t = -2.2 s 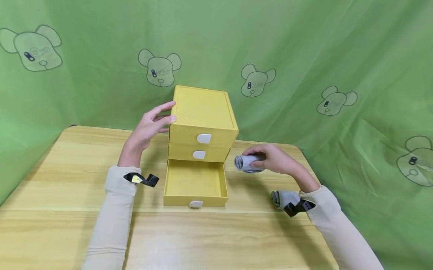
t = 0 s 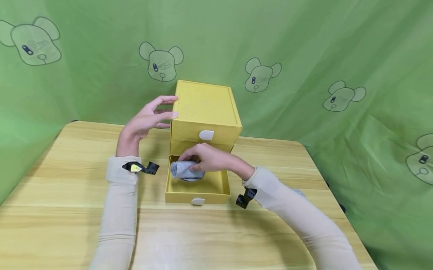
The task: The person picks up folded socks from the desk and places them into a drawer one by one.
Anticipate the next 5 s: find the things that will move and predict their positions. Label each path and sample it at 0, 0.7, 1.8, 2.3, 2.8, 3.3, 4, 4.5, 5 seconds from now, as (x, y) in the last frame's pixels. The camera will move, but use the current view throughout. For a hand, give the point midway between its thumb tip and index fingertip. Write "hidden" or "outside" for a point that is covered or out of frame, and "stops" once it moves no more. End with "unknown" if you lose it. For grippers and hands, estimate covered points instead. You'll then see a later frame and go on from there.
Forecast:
rolled gray socks: (187, 170) (184, 174) (183, 179) stops
right hand: (196, 165) (193, 169) (192, 175) (192, 175) (192, 173) (207, 167) (267, 168) (289, 182) (296, 193)

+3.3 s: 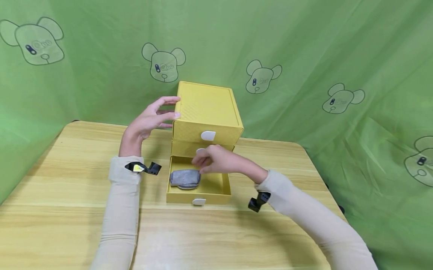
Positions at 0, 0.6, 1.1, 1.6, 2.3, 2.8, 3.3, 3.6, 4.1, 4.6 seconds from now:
folded gray socks with dark stripe: (293, 197) (293, 197) (293, 197) (293, 197) (288, 197) (287, 194) (283, 192) (278, 186) (271, 176) (267, 169)
right hand: (208, 168) (268, 168) (289, 183) (296, 194) (297, 195) (297, 193) (297, 190) (290, 185) (282, 176) (278, 169)

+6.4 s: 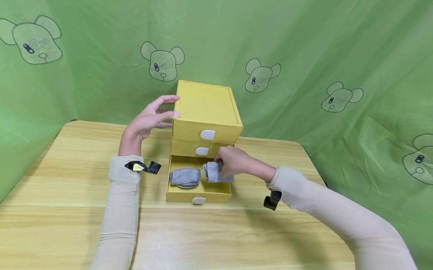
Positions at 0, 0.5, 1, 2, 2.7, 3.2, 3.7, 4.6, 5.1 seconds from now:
folded gray socks with dark stripe: (219, 173) (215, 174) (212, 175) (212, 178) (212, 180) (212, 179) stops
right hand: (235, 170) (230, 170) (226, 172) (224, 178) (223, 178) (222, 175) (223, 175) (214, 168) (209, 186)

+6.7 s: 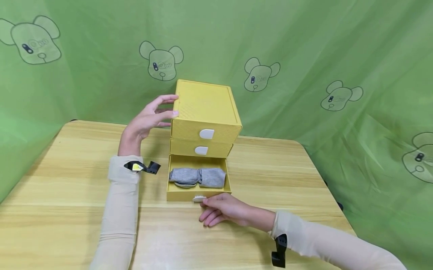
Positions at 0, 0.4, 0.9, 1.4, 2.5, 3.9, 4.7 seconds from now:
yellow drawer with white handle: (199, 181) (199, 178) (199, 177) (197, 175) (198, 170) (197, 165) (197, 164)
right hand: (212, 204) (212, 199) (211, 198) (211, 195) (211, 184) (210, 174) (210, 170)

